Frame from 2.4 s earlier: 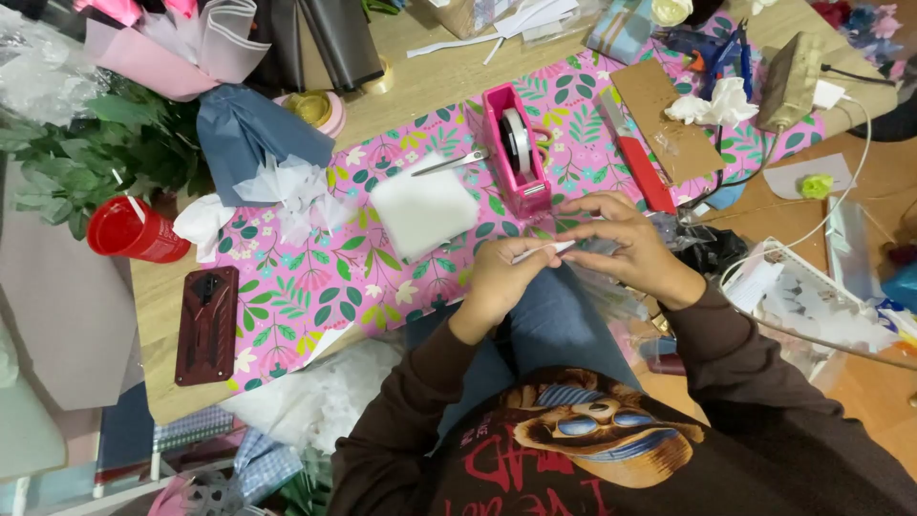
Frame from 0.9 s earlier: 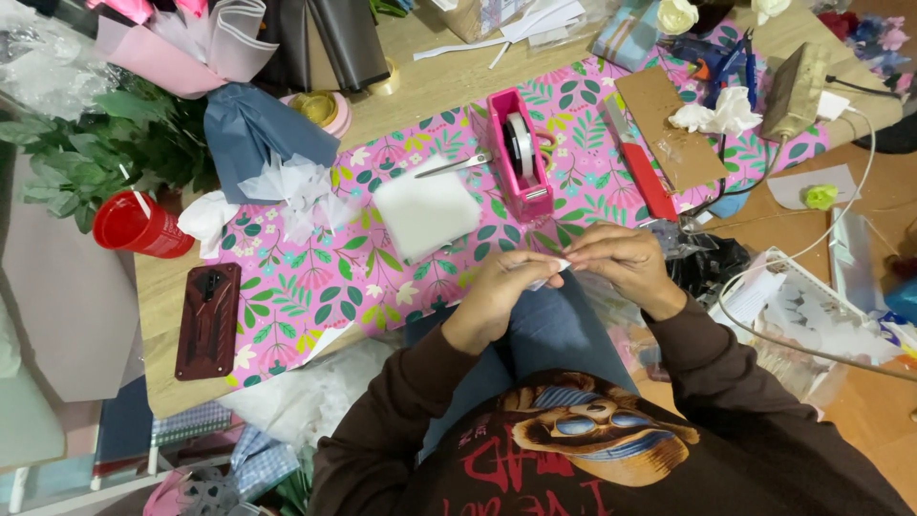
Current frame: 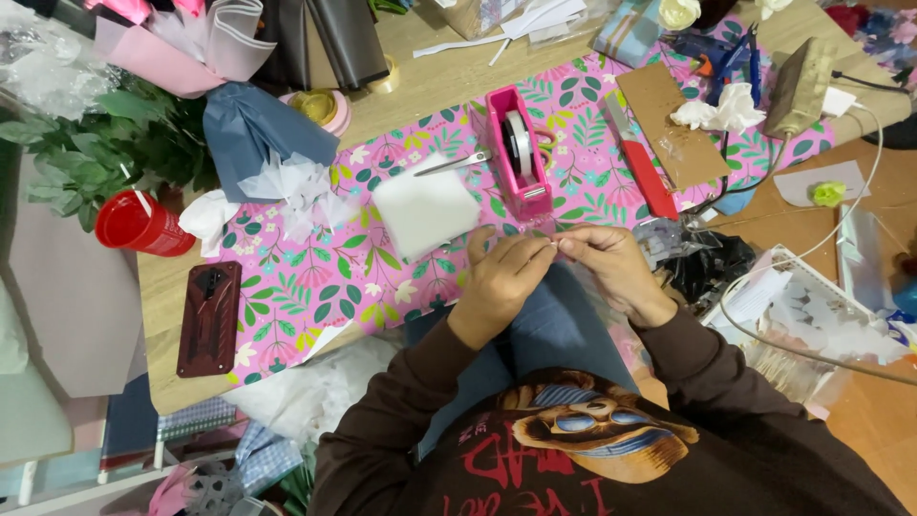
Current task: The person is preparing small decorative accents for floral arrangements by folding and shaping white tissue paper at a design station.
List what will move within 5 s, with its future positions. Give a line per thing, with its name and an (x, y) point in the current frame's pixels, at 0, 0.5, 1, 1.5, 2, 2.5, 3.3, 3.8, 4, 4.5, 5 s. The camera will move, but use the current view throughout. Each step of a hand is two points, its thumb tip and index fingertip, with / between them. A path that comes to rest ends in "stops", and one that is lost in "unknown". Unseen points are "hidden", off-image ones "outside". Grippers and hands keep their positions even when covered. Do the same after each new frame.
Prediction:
white tissue paper piece: (553, 244) (532, 264) (529, 262) (502, 243) (510, 244) (503, 254) (522, 272) (513, 272) (515, 278) (341, 237) (280, 232)
left hand: (545, 247)/(550, 249) (554, 263)/(553, 254) (524, 239)/(538, 233) (526, 246)/(518, 231) (538, 254)/(540, 266) (536, 252)/(534, 249) (556, 289)/(531, 256) (510, 296)/(512, 265) (502, 286)/(492, 268) (374, 252)/(335, 253) (304, 248)/(283, 254)
right hand: (558, 244)/(551, 239) (558, 263)/(556, 251) (563, 243)/(554, 243) (542, 240)/(540, 240) (544, 267)/(541, 260) (550, 247)/(545, 247) (549, 251)/(543, 271) (538, 260)/(518, 256) (515, 271)/(510, 261) (453, 255)/(447, 251) (387, 275)/(382, 274)

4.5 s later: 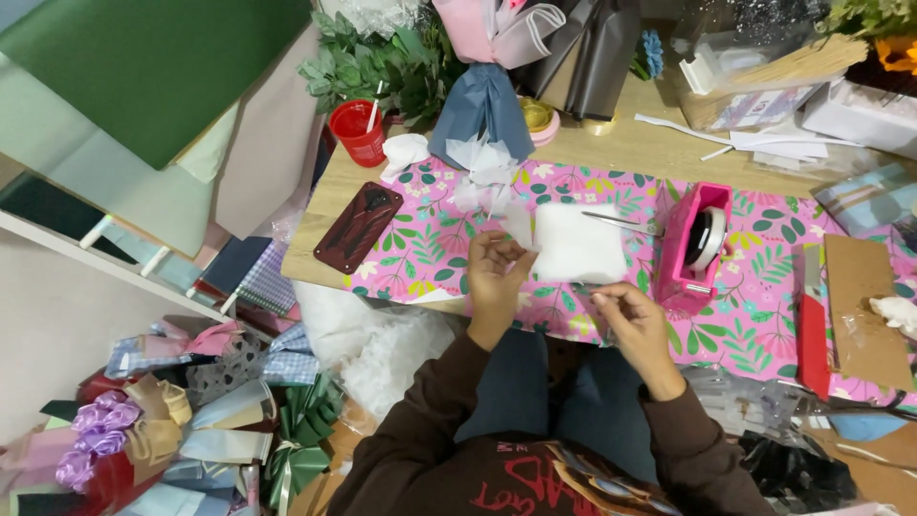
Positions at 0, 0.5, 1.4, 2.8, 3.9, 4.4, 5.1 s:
white tissue paper piece: (516, 225) (470, 193) hidden hidden hidden hidden hidden
white tissue paper piece: hidden hidden (586, 247) (566, 281) (574, 313) (578, 307) (593, 284)
left hand: (534, 253)/(503, 234) (479, 216)/(461, 211) (589, 278)/(588, 246) (558, 235)/(556, 257) (569, 291)/(580, 262) (578, 313)/(589, 270) (580, 292)/(579, 263)
right hand: (597, 296)/(594, 290) (528, 277)/(524, 275) (623, 256)/(626, 242) (577, 281)/(643, 252) (616, 350)/(600, 325) (610, 317)/(607, 303) (610, 289)/(642, 262)

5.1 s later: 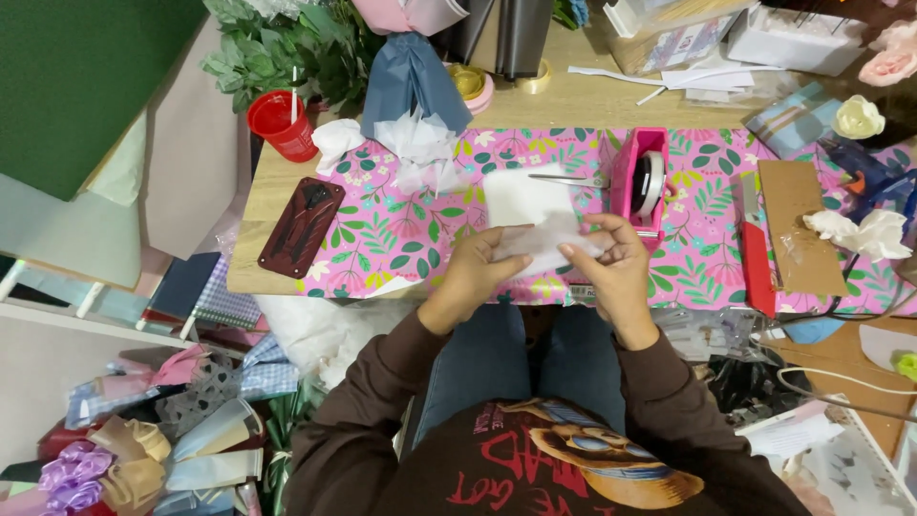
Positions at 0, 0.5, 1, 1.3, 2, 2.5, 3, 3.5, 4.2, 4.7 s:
white tissue paper piece: (546, 245) (549, 227) (532, 265) (536, 265) (545, 259) (548, 243) (536, 274) (536, 270) (540, 278) (534, 261)
left hand: (534, 256)/(530, 226) (541, 234)/(534, 224) (530, 232)/(538, 234) (529, 227)/(541, 213) (536, 243)/(542, 234) (555, 258)/(542, 231) (543, 259)/(551, 251) (549, 257)/(550, 245) (538, 246)/(549, 239) (556, 264)/(546, 235)
right hand: (564, 247)/(590, 215) (556, 245)/(560, 246) (552, 265)/(553, 260) (559, 262)/(558, 259) (568, 254)/(570, 249) (566, 256)/(571, 253) (563, 280)/(562, 271) (565, 273)/(561, 268) (563, 263)/(559, 255) (559, 263)/(559, 254)

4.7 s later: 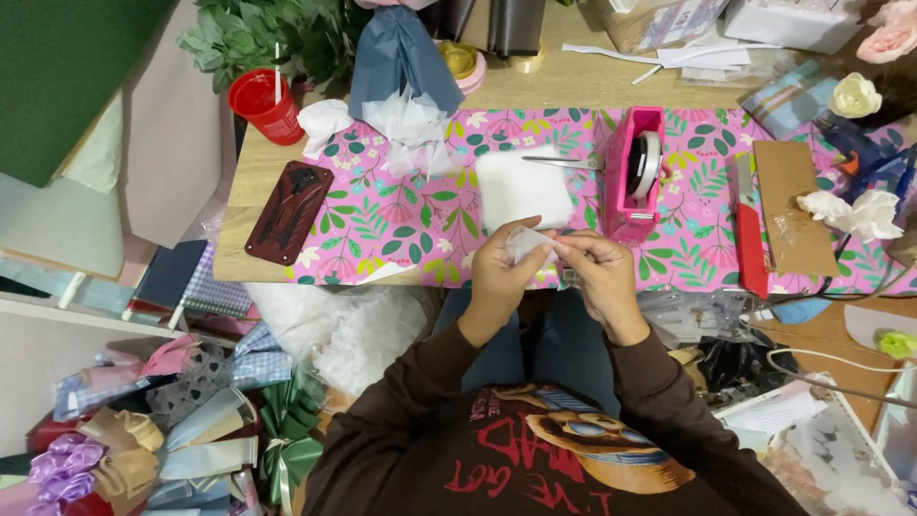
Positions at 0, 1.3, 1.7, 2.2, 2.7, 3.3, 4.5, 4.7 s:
white tissue paper piece: (529, 245) (558, 220) (548, 214) (549, 214) (545, 245) (552, 250) stops
left hand: (551, 248)/(542, 218) (561, 263)/(563, 248) (569, 238)/(564, 236) (564, 234)/(563, 235) (556, 242)/(558, 241) (557, 244)/(557, 237) (568, 246)/(557, 239) (569, 239)/(563, 239)
right hand: (555, 247)/(554, 237) (585, 258)/(587, 271) (575, 266)/(562, 265) (564, 241)/(568, 223) (572, 257)/(570, 248) (580, 254)/(573, 252) (581, 252)/(585, 240) (581, 256)/(586, 242)

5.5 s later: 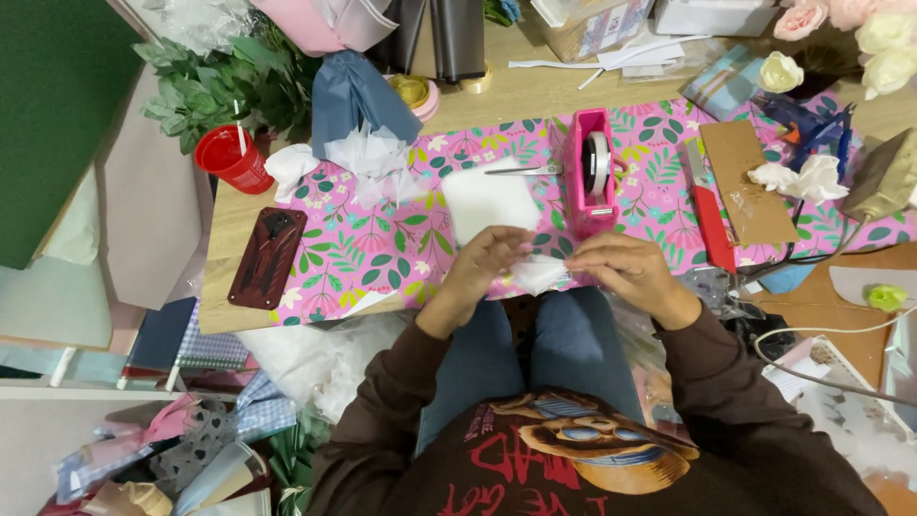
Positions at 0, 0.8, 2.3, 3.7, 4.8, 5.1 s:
white tissue paper piece: (539, 274) (570, 260) (591, 221) (575, 245) (593, 271) (599, 283)
left hand: (517, 256)/(522, 231) (583, 265)/(590, 246) (580, 237)/(599, 230) (588, 245)/(591, 232) (615, 274)/(614, 266) (606, 281)/(618, 276)
right hand: (578, 265)/(569, 265) (595, 261)/(593, 253) (611, 216)/(612, 228) (603, 248)/(606, 243) (626, 271)/(622, 260) (614, 278)/(619, 267)

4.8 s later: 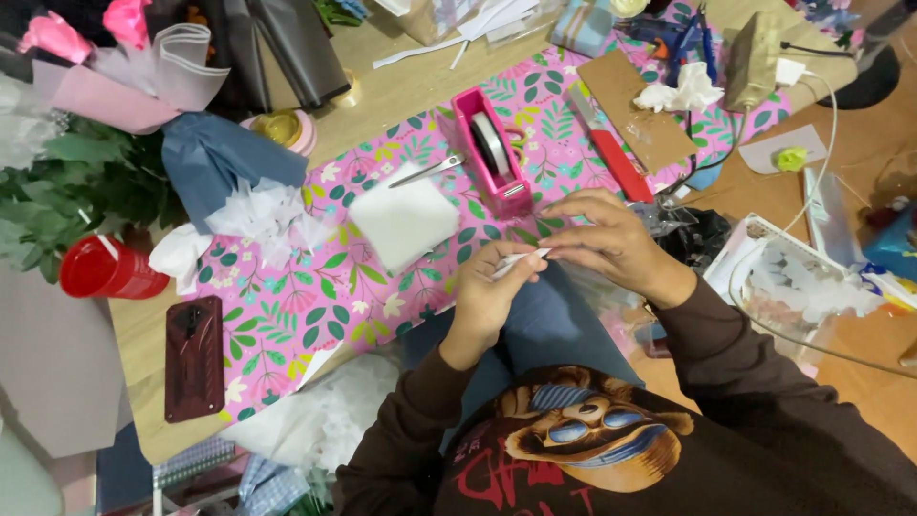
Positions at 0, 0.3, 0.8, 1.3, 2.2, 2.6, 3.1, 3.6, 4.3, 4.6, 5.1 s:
white tissue paper piece: (519, 261) (528, 270) (526, 259) (506, 269) (516, 281) (507, 283) (523, 248) (461, 261) (363, 258) (294, 366) (266, 404)
left hand: (540, 256)/(537, 246) (534, 266)/(543, 257) (519, 265)/(529, 272) (519, 268)/(522, 260) (521, 274)/(526, 268) (539, 284)/(534, 285) (456, 254)/(504, 266) (474, 278)/(468, 285) (349, 350)/(331, 347) (312, 370)/(287, 362) (296, 447)/(281, 444)
right hand: (548, 252)/(540, 243) (540, 262)/(541, 248) (540, 261)/(528, 246) (536, 271)/(525, 266) (531, 265)/(533, 257) (539, 285)/(536, 277) (564, 233)/(557, 233) (479, 245)/(465, 260) (379, 275)/(378, 257) (314, 372)/(301, 360) (280, 390)/(266, 391)

